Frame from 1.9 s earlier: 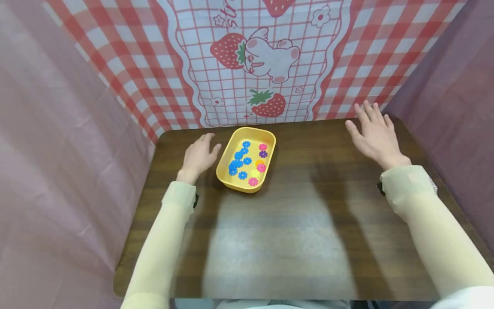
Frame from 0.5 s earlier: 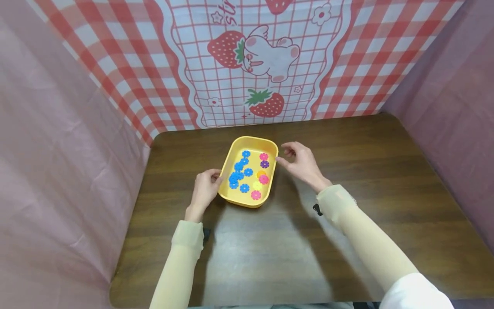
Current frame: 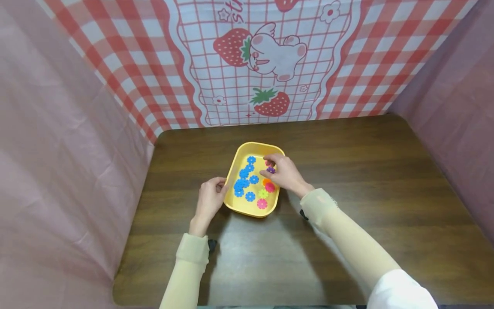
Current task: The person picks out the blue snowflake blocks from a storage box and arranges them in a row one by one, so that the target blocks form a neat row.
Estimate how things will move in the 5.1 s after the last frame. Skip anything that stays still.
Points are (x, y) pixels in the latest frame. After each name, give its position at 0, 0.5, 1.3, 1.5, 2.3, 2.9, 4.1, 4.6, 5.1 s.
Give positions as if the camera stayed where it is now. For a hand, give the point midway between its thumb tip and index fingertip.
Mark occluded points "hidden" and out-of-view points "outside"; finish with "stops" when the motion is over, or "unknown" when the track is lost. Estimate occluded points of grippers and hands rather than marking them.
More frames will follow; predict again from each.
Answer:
blue snowflake block: (254, 179) (254, 179) (254, 182) (255, 181) (282, 160) (305, 165) (297, 180) stops
left hand: (232, 183) (233, 187) (232, 188) (232, 186) (237, 173) stops
right hand: (267, 166) (258, 178) (257, 184) (259, 182) (280, 161) (305, 165) (298, 180) (299, 175) (285, 166)

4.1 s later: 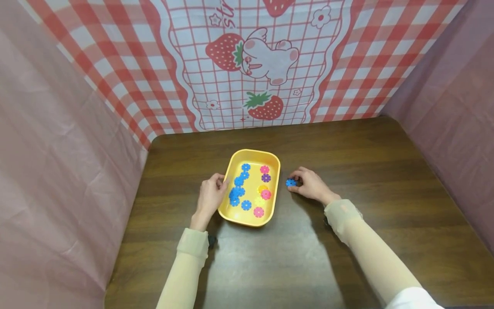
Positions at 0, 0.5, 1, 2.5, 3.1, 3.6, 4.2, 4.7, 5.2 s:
blue snowflake block: (246, 205) (246, 205) (246, 205) (246, 205) (246, 203) (247, 197) (256, 185) (271, 177) (290, 172)
right hand: (293, 183) (294, 178) (279, 169) (251, 206) (250, 203) (250, 198) (259, 185) (274, 179) (293, 174)

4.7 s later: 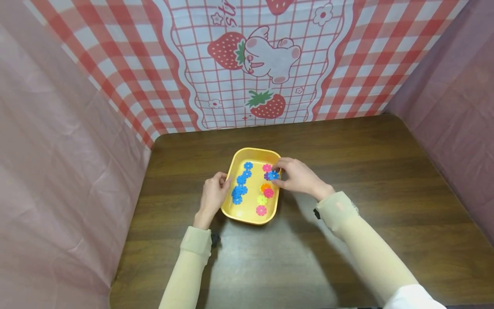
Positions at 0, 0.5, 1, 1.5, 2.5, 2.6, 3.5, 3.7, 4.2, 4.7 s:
blue snowflake block: (273, 176) (293, 171) (300, 175) (302, 179) stops
right hand: (276, 178) (295, 173) (302, 175) (305, 179) (307, 181) (306, 181) (307, 177) (305, 172) (294, 168) (278, 169)

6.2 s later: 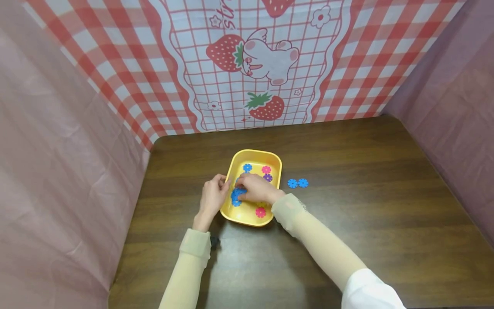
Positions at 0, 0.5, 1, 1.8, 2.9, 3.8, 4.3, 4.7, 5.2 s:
blue snowflake block: (236, 193) (237, 194) (238, 194) (240, 189) (265, 171) (305, 166) (311, 174) (313, 178) (314, 181)
right hand: (241, 193) (239, 196) (239, 197) (243, 190) (268, 173) (307, 168) (315, 175) (316, 179) (317, 181)

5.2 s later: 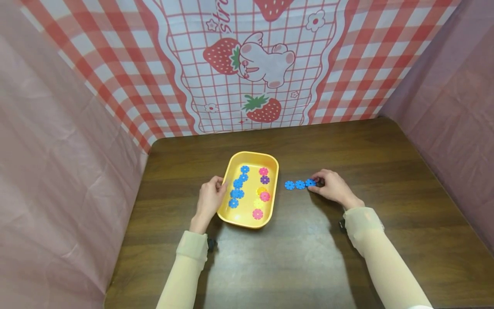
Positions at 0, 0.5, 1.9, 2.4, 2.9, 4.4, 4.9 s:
right hand: (313, 183) (313, 183) (293, 167) (272, 172) (253, 179) (240, 195) (241, 191)

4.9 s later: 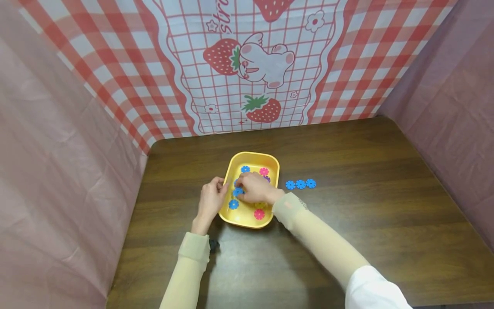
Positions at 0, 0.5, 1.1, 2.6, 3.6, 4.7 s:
blue snowflake block: (238, 191) (242, 186) (255, 179) (310, 175) (321, 181) (320, 182)
right hand: (241, 192) (246, 187) (260, 181) (313, 175) (325, 181) (323, 179)

